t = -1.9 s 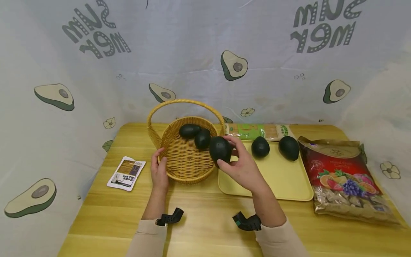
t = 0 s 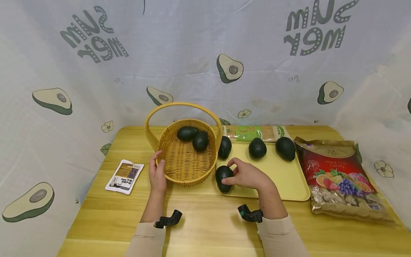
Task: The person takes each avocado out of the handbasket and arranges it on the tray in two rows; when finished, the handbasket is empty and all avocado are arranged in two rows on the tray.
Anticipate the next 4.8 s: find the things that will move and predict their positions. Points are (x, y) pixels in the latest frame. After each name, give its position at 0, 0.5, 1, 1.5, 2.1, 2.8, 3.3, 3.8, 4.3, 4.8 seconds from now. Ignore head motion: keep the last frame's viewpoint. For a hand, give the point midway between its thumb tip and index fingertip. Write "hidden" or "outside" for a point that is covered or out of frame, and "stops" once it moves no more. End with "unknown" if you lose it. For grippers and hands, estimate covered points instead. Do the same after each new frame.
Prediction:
dark green avocado: (200, 141) (200, 141) (200, 141) (200, 141) (198, 139) (188, 158) (192, 154) (221, 165) (254, 174) (262, 183)
right hand: (233, 176) (235, 170) (232, 159) (203, 146) (199, 136) (190, 159) (195, 153) (227, 161) (259, 170) (266, 179)

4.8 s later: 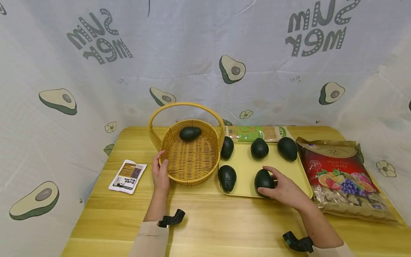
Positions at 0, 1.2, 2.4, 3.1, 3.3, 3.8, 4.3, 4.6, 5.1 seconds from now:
dark green avocado: (190, 133) (190, 133) (190, 133) (190, 133) (189, 134) (188, 133) (187, 137) (185, 138) (183, 141)
right hand: (269, 179) (269, 177) (253, 157) (195, 137) (192, 129) (192, 131) (194, 136) (193, 137) (188, 140)

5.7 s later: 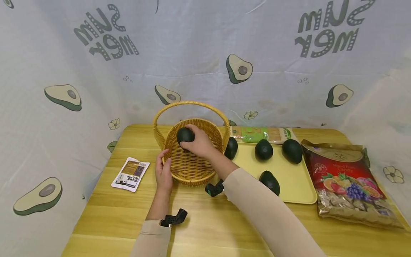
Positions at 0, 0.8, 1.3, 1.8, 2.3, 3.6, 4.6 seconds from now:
dark green avocado: (186, 136) (219, 147) (250, 156) (275, 168) (291, 180) (303, 185) (307, 185)
right hand: (190, 134) (225, 145) (258, 153) (284, 165) (301, 175) (310, 182) (315, 183)

